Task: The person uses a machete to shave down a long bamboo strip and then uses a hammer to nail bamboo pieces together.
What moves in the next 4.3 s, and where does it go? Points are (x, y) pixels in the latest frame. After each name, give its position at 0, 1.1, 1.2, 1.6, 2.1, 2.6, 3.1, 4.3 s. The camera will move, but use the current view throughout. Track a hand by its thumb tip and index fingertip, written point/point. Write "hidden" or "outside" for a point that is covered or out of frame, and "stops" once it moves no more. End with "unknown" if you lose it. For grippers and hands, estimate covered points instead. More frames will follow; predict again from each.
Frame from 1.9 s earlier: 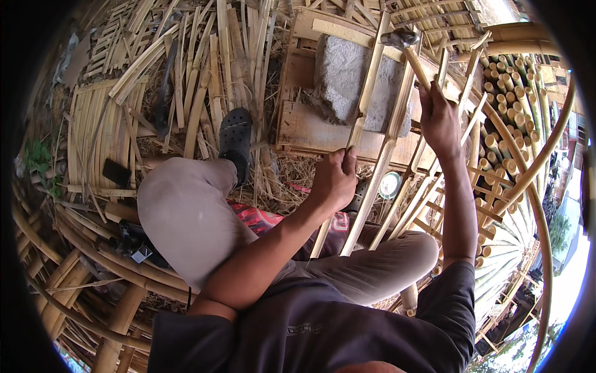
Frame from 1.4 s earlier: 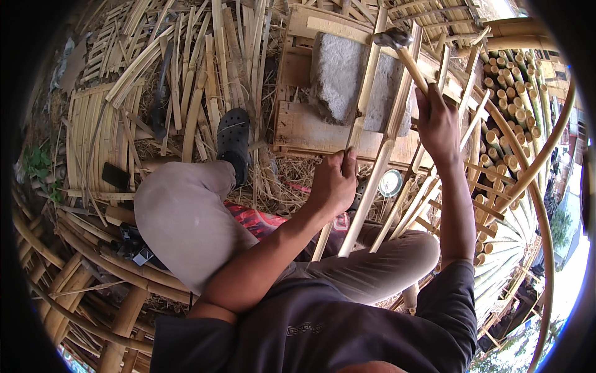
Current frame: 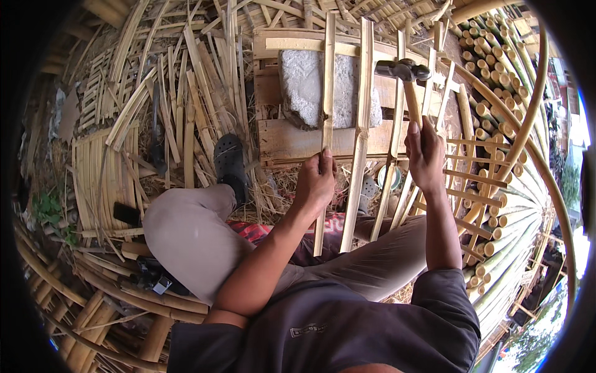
hammer with wooden handle: (413, 101) (435, 153) (432, 151) (429, 150) (425, 149) (403, 166) (376, 184) (378, 207)
split bamboo strip: (327, 133) (318, 130) (316, 128) (312, 129) (314, 130) (320, 131) (320, 130) (311, 125)
left hand: (329, 150)/(333, 170) (328, 46)/(328, 27) (328, 48)/(334, 22) (333, 59)/(340, 27) (333, 51)/(334, 31) (329, 52)/(333, 33) (331, 48)/(332, 40) (315, 123)/(315, 142)
right hand: (411, 122)/(409, 128) (420, 159)/(420, 166) (417, 159)/(417, 167) (412, 160)/(413, 168) (410, 160)/(411, 168) unknown

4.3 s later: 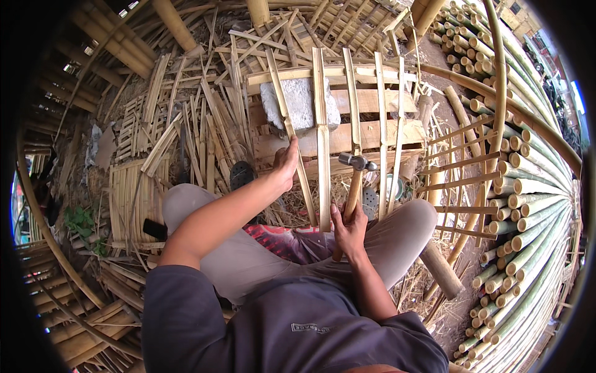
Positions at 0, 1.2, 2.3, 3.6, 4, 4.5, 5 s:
hammer with wooden handle: (354, 192) (325, 133) (296, 112) (316, 105) (307, 116) (322, 94) (313, 104)
split bamboo strip: (292, 138) (235, 161) (236, 165) (239, 167) stops
left hand: (294, 135)/(300, 152) (234, 164)/(228, 165) (237, 167)/(232, 172) (240, 169)/(236, 176) stops
right hand: (332, 206)/(342, 211) (334, 154)/(341, 150) (310, 128)/(314, 124) (325, 120)/(330, 117) (319, 124)/(327, 122) (327, 115)/(335, 116) (324, 118)/(332, 118)

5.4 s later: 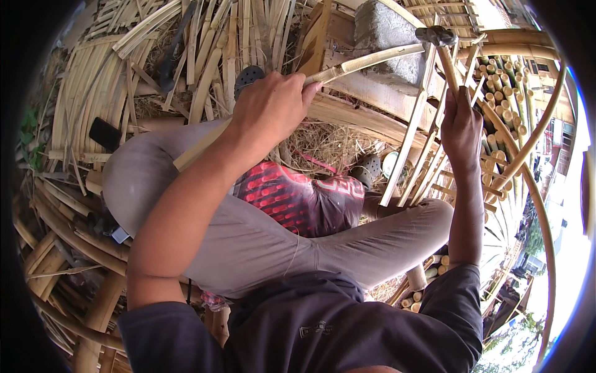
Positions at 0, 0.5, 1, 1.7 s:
hammer with wooden handle: (449, 69) (426, 71) (432, 72) (438, 110)
right hand: (447, 91)/(450, 95) (434, 90)/(437, 95) (437, 93)/(441, 96) (439, 120)/(433, 135)

